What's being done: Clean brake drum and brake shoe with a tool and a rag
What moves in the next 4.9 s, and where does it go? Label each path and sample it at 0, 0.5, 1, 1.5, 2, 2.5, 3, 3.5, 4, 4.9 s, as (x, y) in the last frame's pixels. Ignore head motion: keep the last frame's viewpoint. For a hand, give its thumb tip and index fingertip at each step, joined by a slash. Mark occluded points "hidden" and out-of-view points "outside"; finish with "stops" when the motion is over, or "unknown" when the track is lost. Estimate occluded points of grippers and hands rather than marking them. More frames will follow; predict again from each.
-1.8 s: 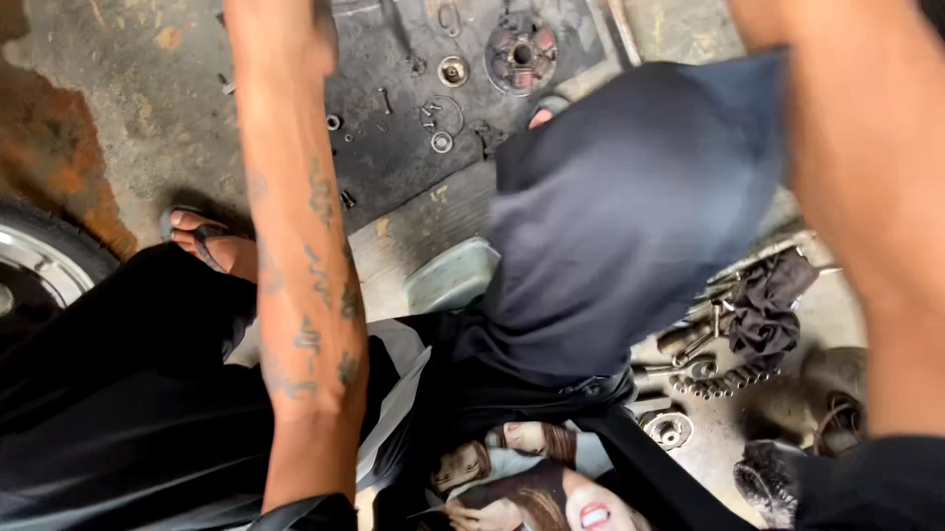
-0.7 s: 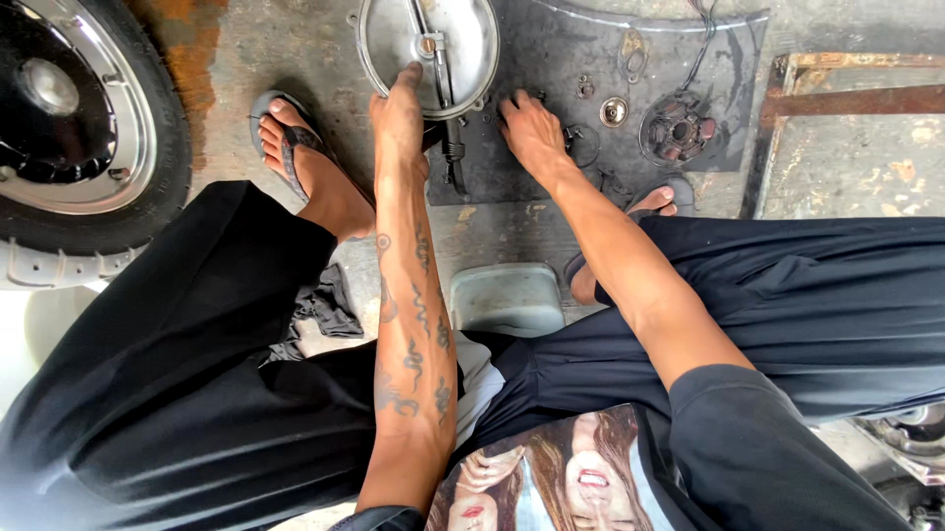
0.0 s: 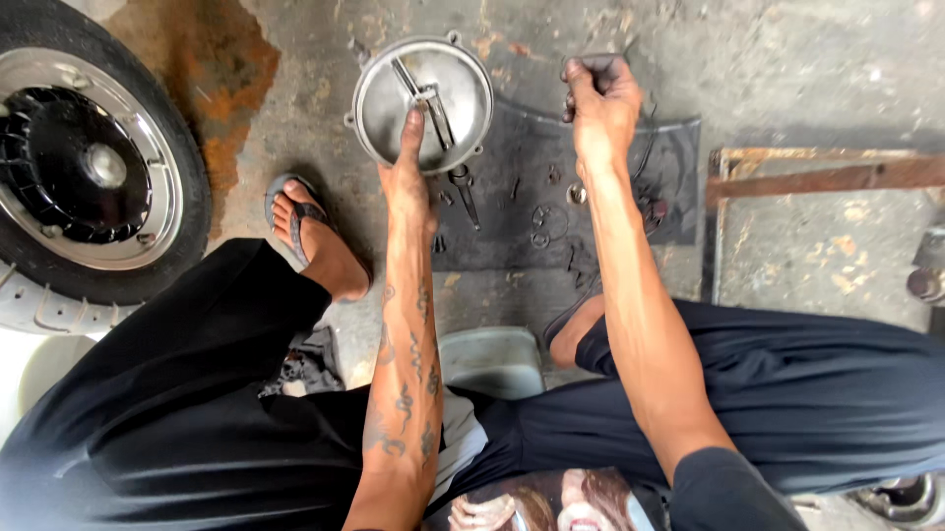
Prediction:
round silver metal drum cover: (422, 105) (435, 91) (444, 93) (447, 97) (452, 94) (437, 102) (407, 115) (431, 95) (448, 94) (450, 96)
thin metal pin tool: hidden (443, 99) (453, 102) (459, 103) (464, 104) (458, 103) (451, 101) (443, 100) (458, 102) hidden
left hand: (415, 119)/(391, 126) (411, 103)/(418, 108) (407, 102)/(411, 113) (407, 112)/(414, 121) (404, 112)/(416, 124) (410, 115)/(417, 126) (397, 108)/(440, 122) (397, 93)/(424, 102) (396, 114)/(427, 120) (404, 107)/(426, 112)
right hand: (568, 69)/(571, 77) (455, 108)/(460, 95) (460, 118)/(465, 118) (463, 108)/(467, 118) (455, 114)/(461, 119) (442, 117)/(455, 122) (426, 146)/(434, 153) (457, 116)/(462, 123) (454, 113)/(460, 116) (457, 109)/(452, 131)

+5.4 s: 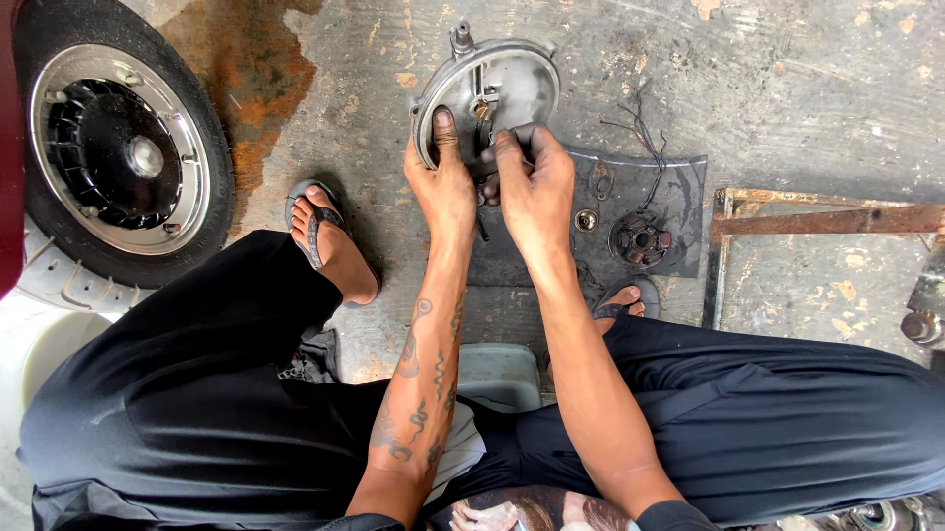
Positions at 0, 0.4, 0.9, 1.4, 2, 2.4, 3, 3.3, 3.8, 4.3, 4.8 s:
round silver metal drum cover: (490, 100) (447, 141) (454, 192) (491, 189) (479, 184) (460, 161) (463, 169) (476, 205) (488, 237) stops
small brass plunger: (481, 108) hidden hidden hidden hidden hidden hidden (551, 210) (547, 211) (552, 216) (564, 237)
left hand: (445, 109)/(453, 114) (416, 141)/(423, 137) (430, 188)/(429, 189) (464, 217)/(456, 188) (454, 212)/(442, 185) (423, 164)/(414, 161) (433, 168)/(417, 169) (452, 204)/(441, 207) (467, 238)/(458, 239) (508, 208)/(498, 201) (564, 229)/(563, 237)
right hand: (506, 136)/(497, 150) (533, 164)/(526, 175) (508, 249)/(506, 248) (487, 190)/(490, 188) (504, 195)/(499, 198) (530, 234)/(517, 241) (545, 213)/(535, 215) (546, 206)/(552, 204) (546, 211)/(547, 206) (551, 217)/(550, 216) (567, 233)/(566, 230)

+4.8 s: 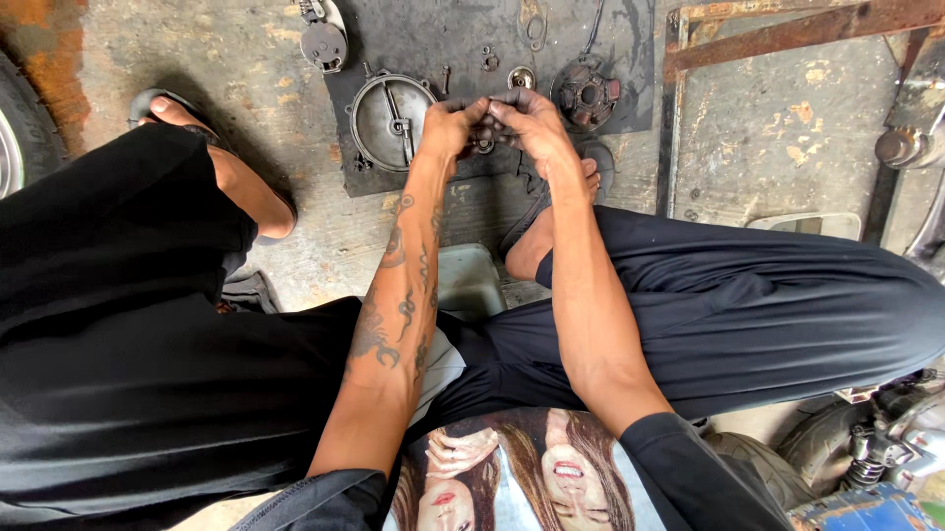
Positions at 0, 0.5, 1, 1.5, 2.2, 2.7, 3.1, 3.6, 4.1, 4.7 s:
small brass plunger: (489, 109) (470, 43) outside outside outside outside outside outside outside outside
small dark grey rag: hidden (524, 172) outside outside outside outside outside outside outside outside
left hand: (488, 98)/(489, 109) (471, 49)/(471, 34) outside outside outside outside outside outside outside outside
right hand: (491, 103)/(489, 100) (507, 157)/(522, 159) outside outside outside outside outside outside outside outside

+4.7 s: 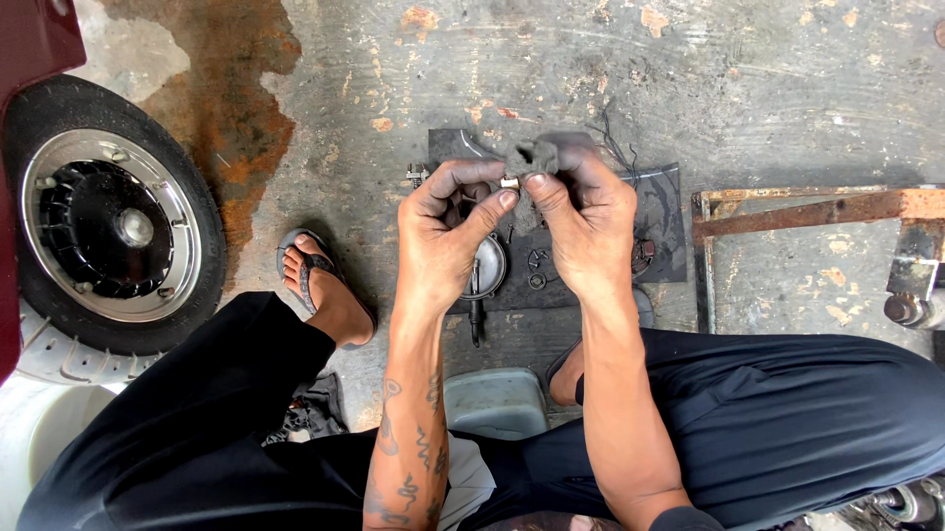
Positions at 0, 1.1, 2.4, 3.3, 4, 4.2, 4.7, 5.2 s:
small brass plunger: (509, 183) hidden (507, 169) (505, 174) (476, 175) (481, 174) (450, 160) (461, 165)
small dark grey rag: (532, 158) (500, 162) (527, 162) (546, 171) (542, 170) (515, 177) (482, 201) (469, 164)
left hand: (519, 190)/(508, 169) (488, 174)/(491, 174) (499, 173)/(501, 157) (498, 179)/(505, 152) (462, 168)/(487, 163) (469, 167)/(488, 165) (426, 156)/(446, 154) (446, 170)/(466, 168)
right hand: (525, 169)/(524, 159) (499, 184)/(511, 163) (531, 160)/(525, 158) (548, 162)/(568, 133) (538, 168)/(550, 141) (507, 185)/(522, 143) (467, 201)/(461, 185) (459, 203)/(459, 186)

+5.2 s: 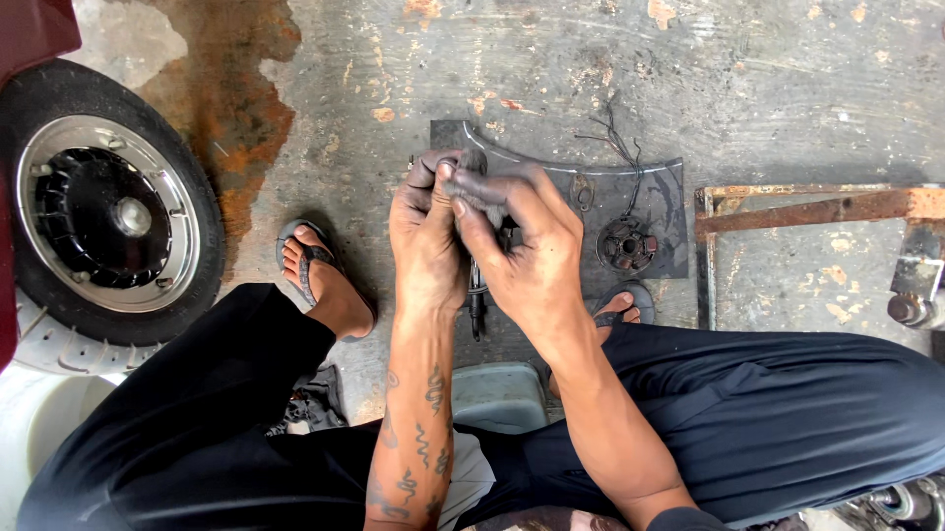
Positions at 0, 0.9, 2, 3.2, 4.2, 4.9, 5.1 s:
small brass plunger: (464, 163) (488, 175) (502, 175) (499, 171) (500, 172) (511, 171) hidden
small dark grey rag: (472, 162) (528, 173) (539, 173) (545, 166) (558, 162) (575, 171) (511, 180)
left hand: (449, 167)/(468, 166) (467, 170)/(490, 162) (493, 168)/(502, 166) (491, 164)/(498, 163) (490, 167)/(502, 162) (495, 171)/(509, 149) (485, 172)/(487, 164)
right hand: (461, 202)/(462, 185) (531, 183)/(554, 136) (518, 182)/(544, 149) (519, 174)/(559, 137) (529, 166)/(561, 116) (575, 153)/(614, 106) (492, 186)/(500, 139)

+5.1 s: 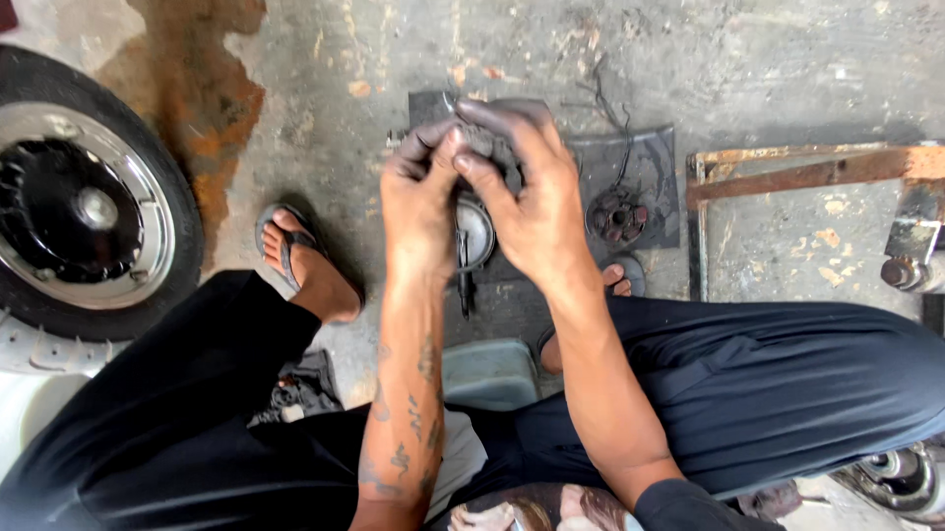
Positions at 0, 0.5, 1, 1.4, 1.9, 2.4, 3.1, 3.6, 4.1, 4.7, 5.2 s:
round silver metal drum cover: (467, 235) (467, 235) (467, 235) (467, 235) (463, 232) (437, 167) (408, 164) (400, 170) (406, 172) (403, 164) (431, 152)
small dark grey rag: (487, 148) (489, 154) (520, 229) (519, 230) (511, 255) (522, 194) (463, 172) (452, 173) (453, 174) (445, 174) (456, 157)
left hand: (460, 139)/(463, 131) (469, 143)/(467, 144) (479, 187)/(471, 175) (431, 179)/(431, 171) (435, 227)/(417, 214) (402, 172)/(372, 149) (399, 175)/(380, 146) (398, 176)/(378, 145) (411, 174)/(394, 143) (399, 173)/(385, 144) (416, 161)/(400, 143)
right hand: (468, 154)/(473, 101) (490, 138)/(488, 135) (516, 209)/(519, 211) (513, 211)/(511, 210) (497, 233)/(499, 239) (517, 161)/(506, 148) (468, 174)/(451, 151) (435, 178)/(433, 150) (457, 161)/(439, 158) (463, 163)/(437, 158) (461, 167)/(451, 153)

